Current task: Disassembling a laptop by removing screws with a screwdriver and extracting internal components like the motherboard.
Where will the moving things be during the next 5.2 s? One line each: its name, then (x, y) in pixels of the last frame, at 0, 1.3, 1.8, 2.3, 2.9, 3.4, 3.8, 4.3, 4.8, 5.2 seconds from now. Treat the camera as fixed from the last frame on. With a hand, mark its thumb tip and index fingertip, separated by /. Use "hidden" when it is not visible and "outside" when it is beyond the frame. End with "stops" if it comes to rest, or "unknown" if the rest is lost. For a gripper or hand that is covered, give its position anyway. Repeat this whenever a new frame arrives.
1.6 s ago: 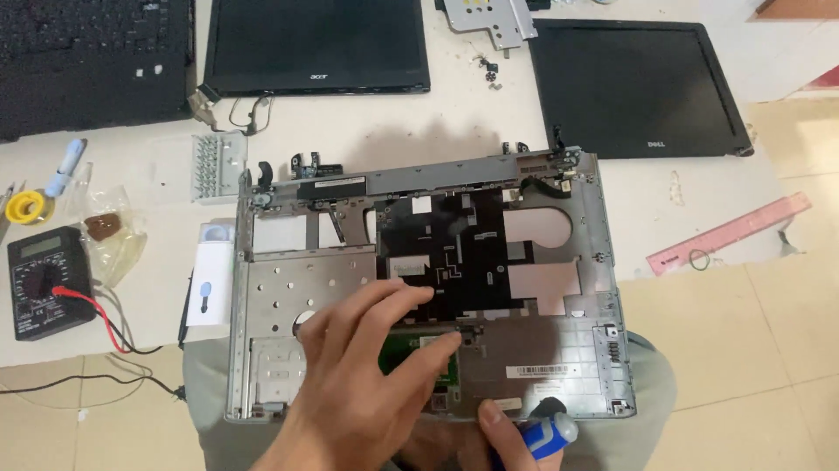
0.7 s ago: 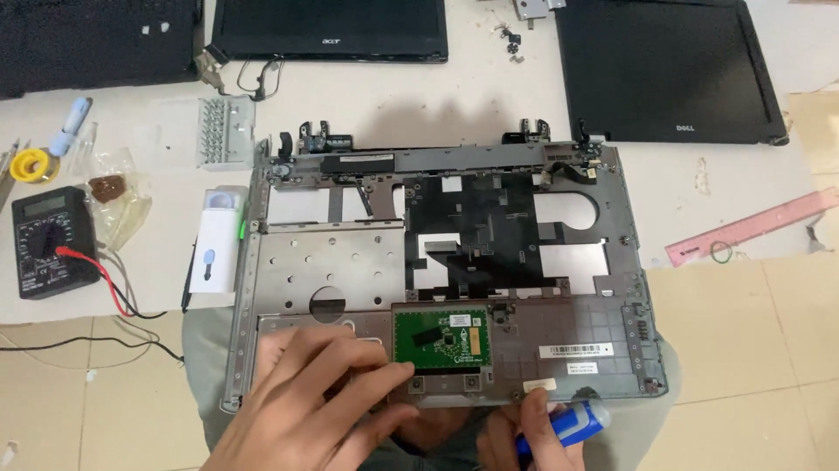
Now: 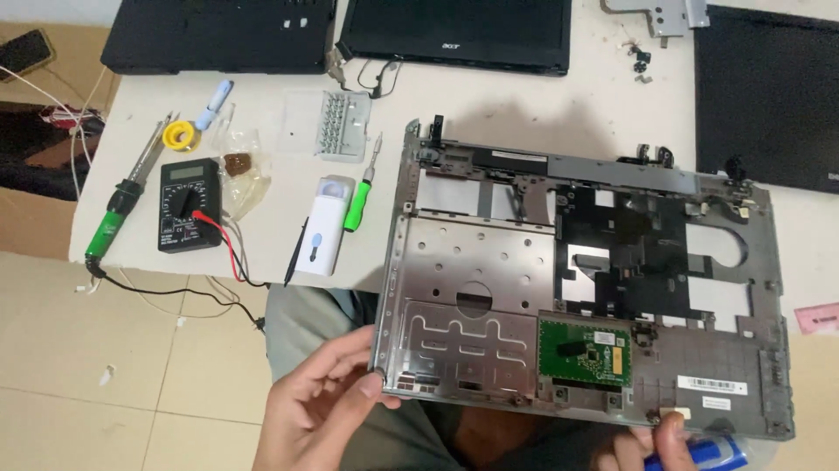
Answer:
gray laptop top case with keyboard: (577, 288) (668, 294) (779, 281) outside outside outside outside stops
blue-handled screwdriver: (708, 457) hidden outside outside (800, 148) (782, 155) (759, 226) (725, 332) (727, 318) outside
laptop base with blue motherboard: hidden hidden (523, 234) (523, 234) (523, 234) (523, 234) (526, 231) (523, 233) (516, 210) (516, 224)
left hand: (377, 384)/(388, 334) (433, 406)/(404, 328) (413, 391)/(403, 336) (375, 351)/(391, 329) (383, 363)/(373, 335) (459, 305)/(452, 276) (463, 293)/(421, 214) (463, 293)/(419, 212) (559, 303)/(559, 214) (597, 306)/(635, 214)

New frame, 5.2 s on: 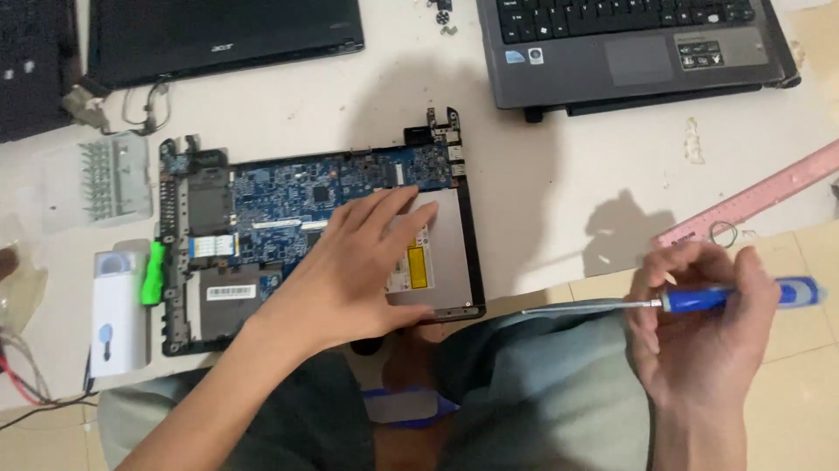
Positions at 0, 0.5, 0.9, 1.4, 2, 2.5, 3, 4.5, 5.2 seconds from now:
blue-handled screwdriver: (701, 298) (639, 306) (627, 315) (626, 309) (611, 305) (575, 312) (564, 303) (603, 344) (443, 429)
left hand: (424, 314)/(430, 206) (450, 316)/(444, 245) (450, 319)/(450, 246) (454, 312)/(469, 312) (458, 311)/(470, 314) (470, 312)/(476, 306) (468, 312)/(484, 307) (434, 354)/(434, 346) (372, 412)/(375, 385)
right hand: (749, 252)/(671, 265) (605, 255)/(652, 267) (565, 276)/(614, 290) (559, 270)/(610, 285) (558, 259)/(603, 278) (525, 260)/(551, 301) (528, 255)/(556, 287) (674, 344)/(703, 320) (462, 416)/(438, 437)

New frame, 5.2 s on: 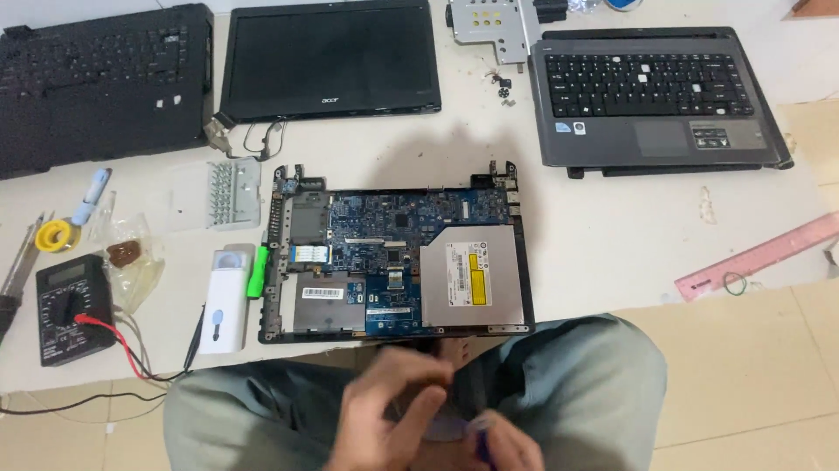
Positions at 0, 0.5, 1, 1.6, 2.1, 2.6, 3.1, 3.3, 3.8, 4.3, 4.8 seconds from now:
blue-handled screwdriver: (480, 437) (559, 389) (539, 383) (537, 383) (538, 384) (534, 382) (536, 384) (538, 383) (548, 388) (567, 342) (544, 325)
silver optical drive: (472, 276) (479, 283) (479, 286) (491, 291) (486, 292) (480, 288) (488, 293) (490, 300) (489, 304) (488, 301) (459, 284)
left hand: (443, 391)/(446, 369) (469, 322)/(491, 229) (460, 329)/(486, 246) (467, 329)/(489, 271) (461, 331)/(499, 233) (459, 339)/(498, 228) (458, 334)/(514, 254) (457, 332)/(519, 269) (448, 328)/(525, 270) (454, 330)/(520, 265) (379, 325)/(390, 261)
right hand: (498, 425)/(473, 445) (546, 389)/(538, 390) (519, 387)/(516, 396) (516, 388)/(510, 390) (514, 388)/(514, 394) (510, 386)/(511, 398) (511, 388)/(514, 397) (513, 386)/(516, 395) (521, 388)/(519, 399) (531, 338)/(534, 331) (514, 322)/(523, 319)

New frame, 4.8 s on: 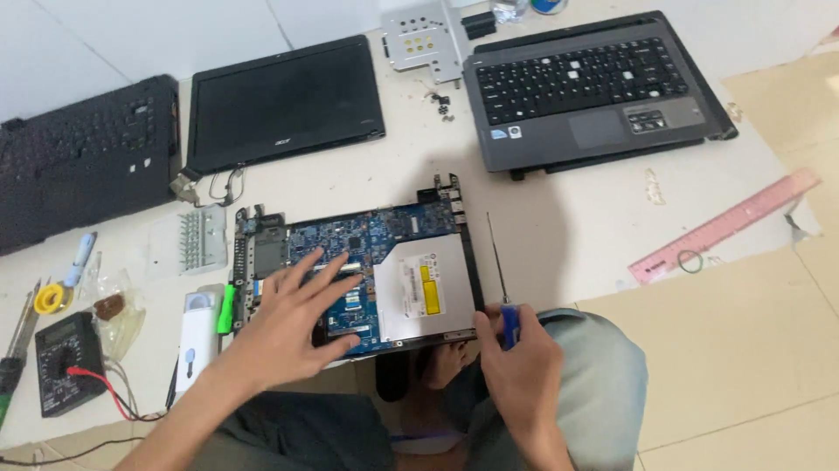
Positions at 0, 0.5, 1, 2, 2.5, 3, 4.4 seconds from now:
blue-handled screwdriver: (509, 319) (518, 314) (519, 293) (643, 275) (719, 268) (533, 242) (648, 332)
silver optical drive: (425, 288) (440, 292) (439, 291) (536, 270) (608, 232) (445, 212) (331, 95)
left hand: (355, 334)/(360, 273) (360, 342)/(362, 282) (359, 342)/(362, 278) (361, 339)/(364, 277) (373, 333)/(372, 278) (383, 235)/(390, 218) (409, 246)/(408, 209)
right hand: (479, 319)/(489, 316) (471, 317)/(487, 309) (474, 301)/(500, 321) (595, 277)/(619, 292) (669, 258)/(675, 268) (492, 228)/(505, 256) (611, 314)/(625, 333)

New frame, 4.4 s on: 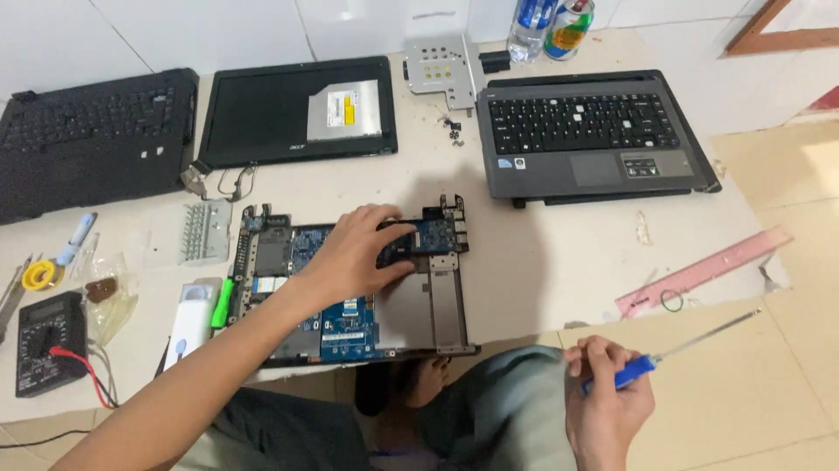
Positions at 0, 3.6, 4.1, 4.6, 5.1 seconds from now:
blue-handled screwdriver: (632, 370) hidden (444, 213) (462, 213) (495, 220)
small blue circuit board: (253, 224) (253, 220) (254, 222) (235, 191) (222, 175)
left hand: (408, 265)/(411, 230) (252, 242)/(249, 213) (250, 234)/(248, 215) (234, 205)/(235, 187) (217, 136)/(201, 147)
right hand: (597, 350)/(610, 370) (473, 234)/(462, 239) (436, 201)/(421, 204) (457, 209)/(438, 203) (492, 209)/(472, 204)

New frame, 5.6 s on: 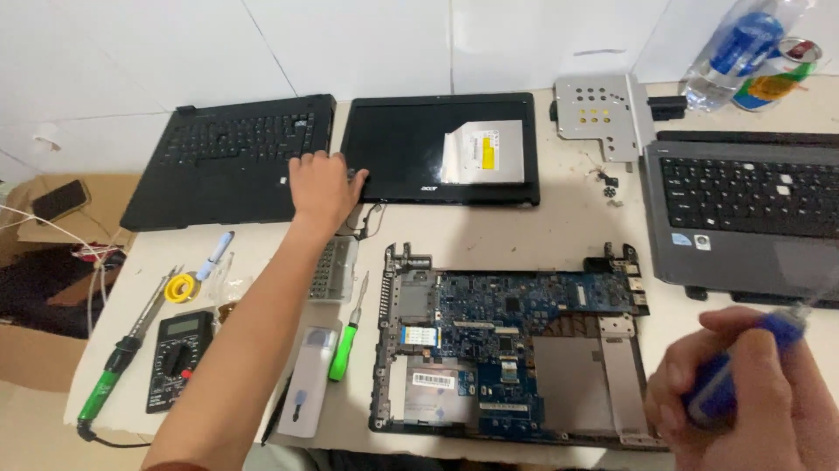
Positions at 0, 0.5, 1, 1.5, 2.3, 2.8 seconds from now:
blue-handled screwdriver: (760, 343) (683, 320) (768, 399) (716, 407) (692, 400) (617, 368)
small blue circuit board: (362, 204) (352, 186) (352, 186) (352, 186) (352, 186) hidden
left hand: (360, 172)/(334, 173) (413, 326)/(423, 299) (484, 446)/(476, 381) (478, 433)/(466, 374) (484, 438)/(476, 377) (495, 390)/(529, 384)
right hand: (758, 329)/(717, 318) (700, 355)/(708, 298) (737, 381)/(740, 369) (715, 387)/(701, 386) (663, 384)/(663, 385) (589, 356)/(601, 357)

